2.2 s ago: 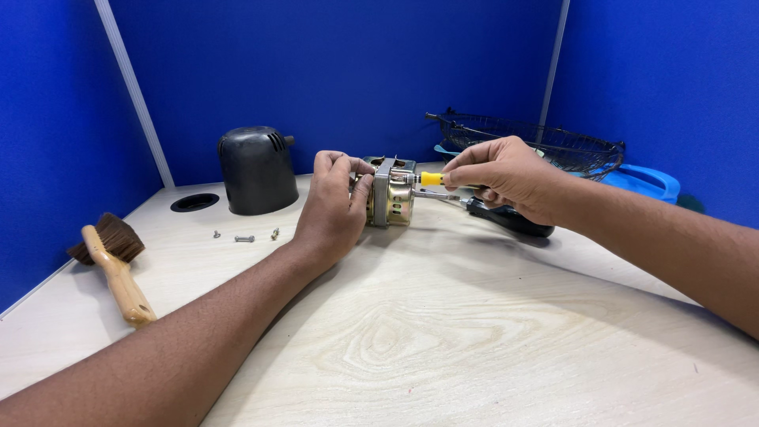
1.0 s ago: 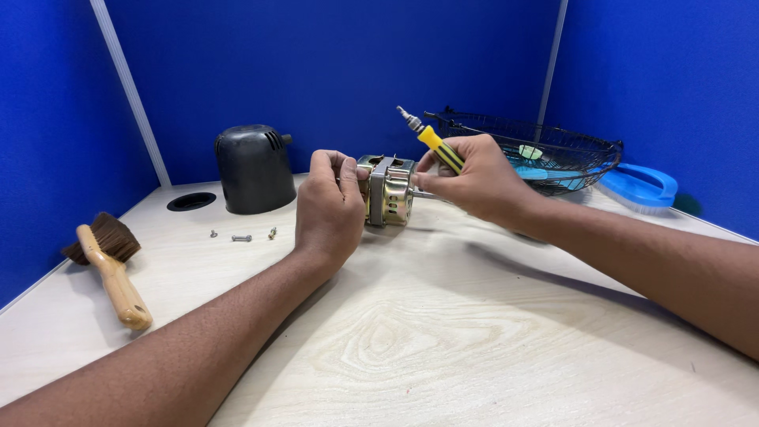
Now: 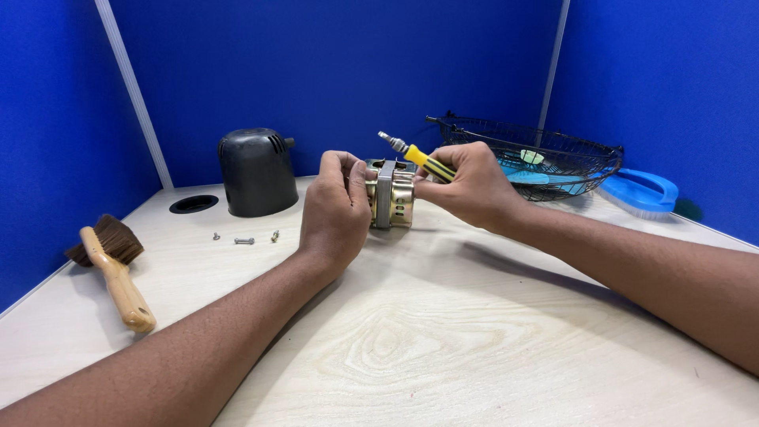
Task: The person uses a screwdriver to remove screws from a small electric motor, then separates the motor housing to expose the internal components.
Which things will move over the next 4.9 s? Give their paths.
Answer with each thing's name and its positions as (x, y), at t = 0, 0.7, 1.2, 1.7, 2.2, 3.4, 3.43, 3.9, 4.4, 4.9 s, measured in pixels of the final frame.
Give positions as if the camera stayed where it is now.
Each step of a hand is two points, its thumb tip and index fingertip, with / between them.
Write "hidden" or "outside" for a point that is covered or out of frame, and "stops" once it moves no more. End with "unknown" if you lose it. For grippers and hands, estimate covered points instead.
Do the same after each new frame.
yellow and black screwdriver: (421, 159) (429, 160) (428, 164) (428, 160) (429, 158) (434, 162) (435, 162) (436, 161) (434, 162) (430, 168)
left hand: (363, 164)/(362, 169) (397, 170)/(397, 164) (405, 179)/(407, 171) (410, 183)/(410, 179) (411, 189)/(412, 178) (409, 195)/(411, 187) (408, 196)/(410, 184) (416, 195)/(405, 188) (413, 186)/(403, 189) (412, 195)/(405, 197)
right hand: (411, 186)/(420, 188) (419, 187)/(423, 193) (419, 188)/(425, 195) (422, 182)/(421, 180) (423, 178)/(418, 187) (424, 177)/(428, 196) (424, 176)/(428, 196) (425, 176)/(429, 194) (426, 179)/(429, 200) (421, 186)/(425, 207)

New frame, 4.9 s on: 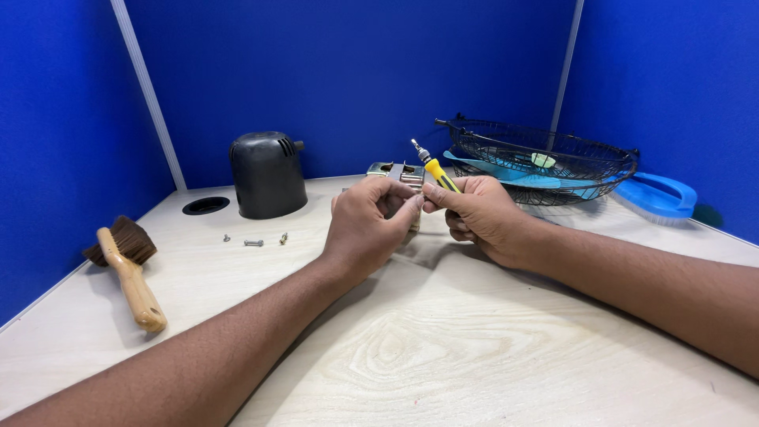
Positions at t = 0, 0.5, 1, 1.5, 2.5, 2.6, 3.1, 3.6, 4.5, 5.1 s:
left hand: (418, 198)/(412, 200) (412, 193)/(407, 219) (409, 191)/(408, 208) (414, 201)/(408, 206) (409, 200)/(403, 205) (411, 199)/(403, 205) (406, 194)/(408, 211) (407, 191)/(408, 208) (317, 245)/(317, 245) (381, 201)/(352, 179)
right hand: (428, 189)/(431, 210) (421, 191)/(424, 210) (423, 187)/(425, 209) (422, 187)/(425, 208) (419, 187)/(424, 208) (418, 186)/(423, 208) (418, 187)/(423, 208) (418, 186)/(425, 208) (423, 183)/(418, 198) (429, 196)/(422, 198)

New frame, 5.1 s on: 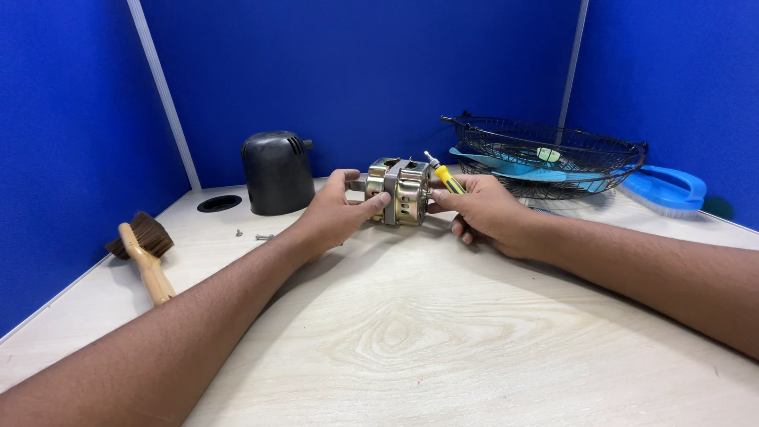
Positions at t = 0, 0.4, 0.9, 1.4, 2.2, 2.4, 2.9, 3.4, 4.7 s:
yellow and black screwdriver: (447, 178) (441, 176) (447, 171) (437, 172) (433, 182) (427, 180) (433, 174) (429, 178) (435, 178)
left hand: (384, 198)/(357, 176) (380, 177)/(345, 177) (368, 172)/(360, 186) (365, 191)/(362, 186) (367, 183)/(364, 186) stops
right hand: (431, 192)/(425, 194) (424, 198)/(435, 219) (433, 194)/(430, 209) (442, 179)/(436, 177) (440, 184)/(436, 185) (431, 177)/(435, 194) (447, 175)/(453, 181) (433, 178)/(433, 186) (445, 189)/(443, 179)

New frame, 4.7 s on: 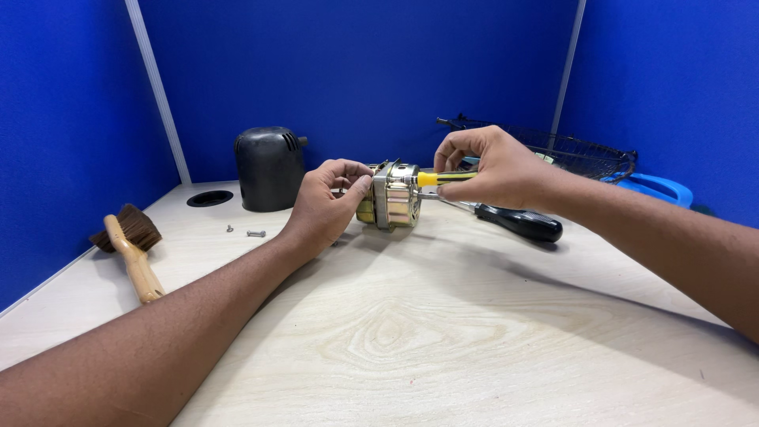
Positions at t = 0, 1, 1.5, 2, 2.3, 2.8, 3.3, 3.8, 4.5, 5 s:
right hand: (445, 191)/(442, 181) (446, 173)/(448, 191) (452, 178)/(454, 191) (447, 179)/(445, 179) (447, 174)/(446, 184) (440, 182)/(439, 180) (443, 191)/(435, 177) (450, 177)/(445, 181) (444, 178)/(441, 184) (440, 189)/(439, 184)

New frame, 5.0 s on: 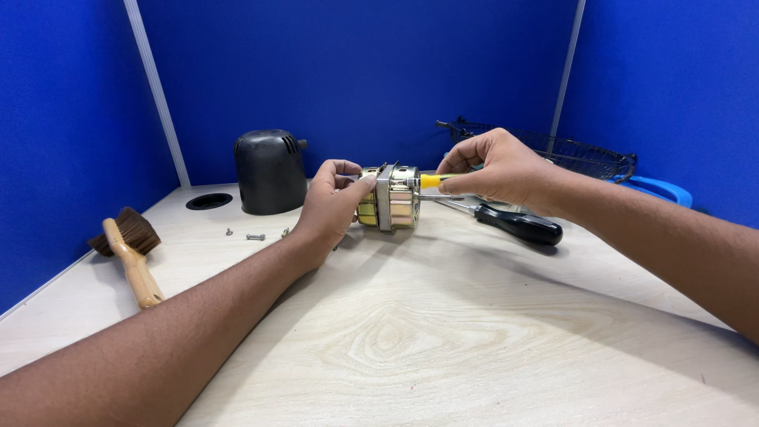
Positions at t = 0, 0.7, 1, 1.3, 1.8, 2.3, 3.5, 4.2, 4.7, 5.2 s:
yellow and black screwdriver: (436, 181) (436, 181) (436, 181) (433, 180) (434, 181) (433, 182) (434, 225) (363, 234) stops
long silver bolt: (334, 248) (334, 248) (334, 248) (334, 248) (334, 248) (334, 248) (334, 248) hidden hidden (273, 240)
left hand: (369, 179)/(361, 174) (368, 174)/(374, 176) (369, 179)/(372, 178) (370, 183)/(372, 180) (369, 181)/(370, 181) (366, 183)/(370, 183) (350, 190)/(358, 186) (357, 266)/(351, 259) (324, 251)/(324, 249) (268, 250)/(273, 237)
right hand: (441, 191)/(440, 186) (442, 192)/(441, 186) (444, 181)/(444, 188) (442, 188)/(442, 184) (438, 182)/(434, 190) (431, 195)/(426, 180) (435, 248)/(433, 241) (358, 261)/(362, 253) (357, 261)/(361, 262) (369, 259)/(359, 266)

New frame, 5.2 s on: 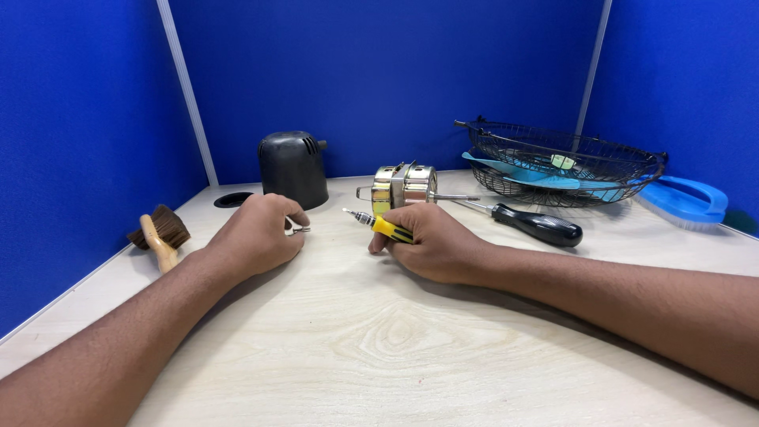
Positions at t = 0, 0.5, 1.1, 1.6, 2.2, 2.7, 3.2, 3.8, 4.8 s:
yellow and black screwdriver: (384, 227) (469, 166) (443, 169) (444, 162) (449, 160) (456, 173) (452, 186) (452, 190) (448, 193)
black plastic motor cover: (293, 170) (293, 170) (293, 170) (293, 170) (293, 170) (293, 170) (304, 168) (329, 137) (349, 145)
long silver bolt: hidden (425, 181) (417, 182) (422, 180) (381, 209) (350, 231) stops
left hand: (296, 240)/(299, 229) (424, 200)/(390, 187) (417, 195)/(397, 191) (417, 194)/(389, 175) (382, 198)/(377, 198) (346, 236)/(346, 234) (324, 162)/(277, 115) (286, 103)/(324, 143) (301, 112)/(344, 147)
right hand: (390, 249)/(380, 255) (441, 183)/(442, 184) (424, 187)/(427, 186) (428, 178)/(433, 180) (427, 167)/(429, 171) (442, 179)/(452, 173) (436, 186)/(442, 175) (435, 194)/(439, 176) (432, 196)/(439, 177)

